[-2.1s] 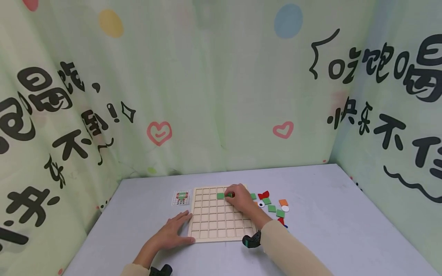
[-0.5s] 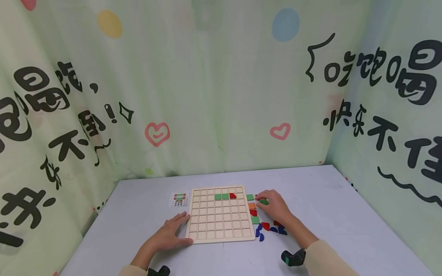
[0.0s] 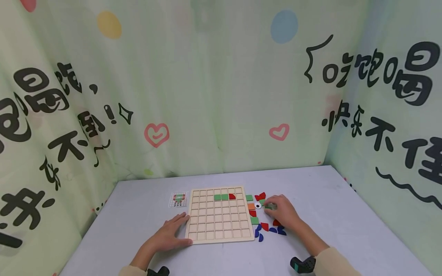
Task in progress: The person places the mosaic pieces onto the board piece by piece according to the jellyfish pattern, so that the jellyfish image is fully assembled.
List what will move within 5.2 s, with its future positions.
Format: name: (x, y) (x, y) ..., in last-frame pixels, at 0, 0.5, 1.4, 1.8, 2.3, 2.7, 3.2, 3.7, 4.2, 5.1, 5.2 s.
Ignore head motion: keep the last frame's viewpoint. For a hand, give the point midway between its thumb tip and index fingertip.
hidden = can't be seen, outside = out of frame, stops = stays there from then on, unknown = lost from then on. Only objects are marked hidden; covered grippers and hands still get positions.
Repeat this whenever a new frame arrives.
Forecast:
green square tile: (270, 208) (269, 210) (264, 208) (258, 206) (251, 205) (245, 202) (237, 202) (233, 202) (230, 202) (225, 200) (224, 199)
right hand: (268, 206) (271, 209) (267, 205) (261, 204) (255, 202) (249, 201) (242, 201) (239, 200) (236, 199) (228, 197) (228, 197)

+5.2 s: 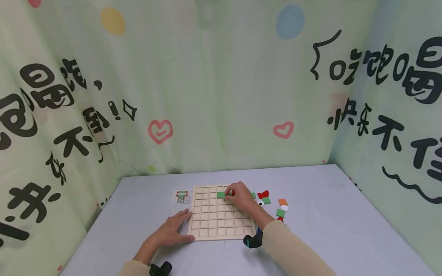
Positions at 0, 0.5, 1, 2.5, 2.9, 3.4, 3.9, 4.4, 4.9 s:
green square tile: (227, 197) (226, 196) (221, 196) (212, 195) stops
right hand: (231, 195) (231, 194) (227, 194) (220, 193) (225, 193) (239, 193) (255, 194) (263, 202) (262, 210)

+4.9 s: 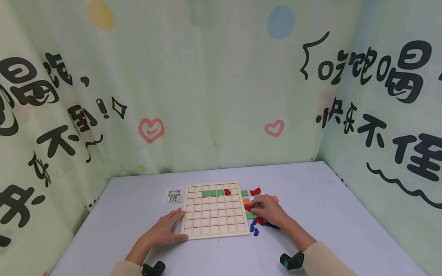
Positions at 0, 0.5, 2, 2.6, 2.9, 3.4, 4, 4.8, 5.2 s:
red quarter-circle tile: (248, 208) (248, 206) (248, 206) (239, 201) (233, 200) (226, 198) (220, 198) (214, 195) (214, 195)
right hand: (255, 207) (252, 204) (253, 204) (244, 200) (239, 198) (233, 197) (226, 197) (221, 194) (221, 193)

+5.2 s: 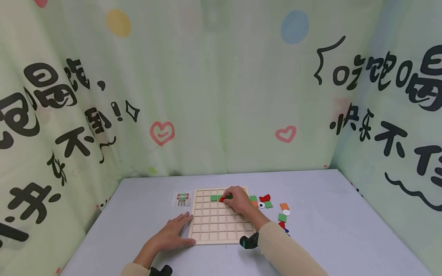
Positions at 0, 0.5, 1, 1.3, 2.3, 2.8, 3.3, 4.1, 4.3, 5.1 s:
red quarter-circle tile: (222, 199) (224, 199) (218, 197) (213, 198) (207, 199) stops
right hand: (229, 198) (231, 197) (225, 196) (220, 196) (214, 197) (223, 196) (236, 197) (258, 201) stops

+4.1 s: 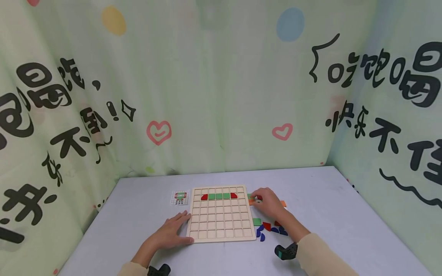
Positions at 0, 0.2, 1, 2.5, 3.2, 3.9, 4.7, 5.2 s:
orange square tile: (252, 202) (252, 202) (252, 203) (243, 203) (234, 202) stops
right hand: (255, 199) (257, 200) (256, 201) (248, 202) (240, 200) (252, 198) (264, 202) (260, 203)

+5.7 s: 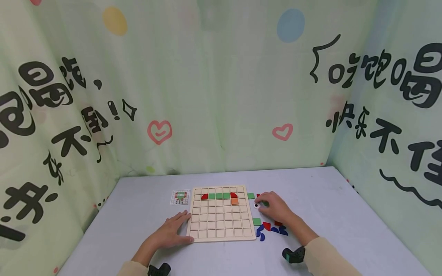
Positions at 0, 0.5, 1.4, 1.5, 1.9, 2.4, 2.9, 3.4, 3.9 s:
round white eye tile: (257, 205) (255, 204) (240, 202) (239, 202) (237, 201) (234, 200) (230, 200) stops
right hand: (261, 204) (260, 203) (244, 200) (244, 199) (242, 200) (240, 199) (236, 200) (232, 201) (240, 200)

